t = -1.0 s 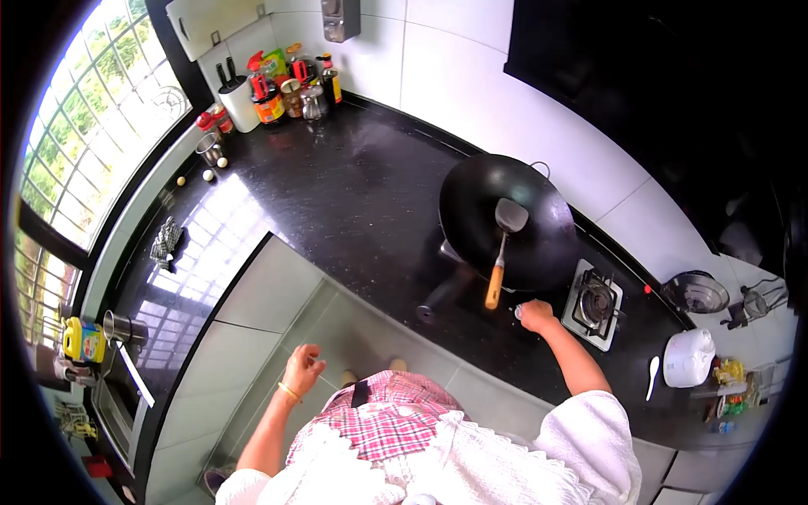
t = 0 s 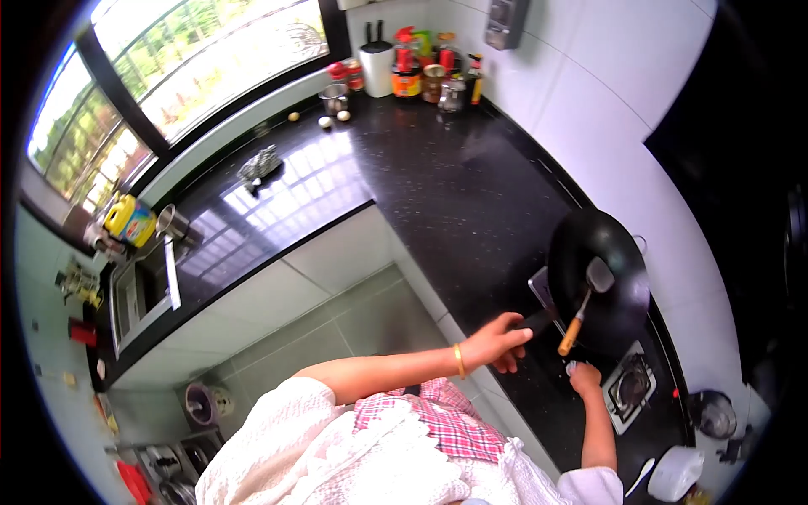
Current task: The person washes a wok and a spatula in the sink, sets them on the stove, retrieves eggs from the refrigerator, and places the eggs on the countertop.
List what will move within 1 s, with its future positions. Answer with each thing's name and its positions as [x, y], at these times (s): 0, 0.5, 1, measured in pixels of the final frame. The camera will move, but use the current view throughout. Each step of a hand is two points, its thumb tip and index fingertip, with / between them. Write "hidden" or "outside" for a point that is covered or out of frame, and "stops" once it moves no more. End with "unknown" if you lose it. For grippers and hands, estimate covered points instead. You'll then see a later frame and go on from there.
left hand: [528, 332]/[521, 321] [399, 306]/[406, 306] [322, 294]/[329, 296]
right hand: [572, 371]/[575, 373] [537, 391]/[542, 395] [456, 391]/[457, 394]

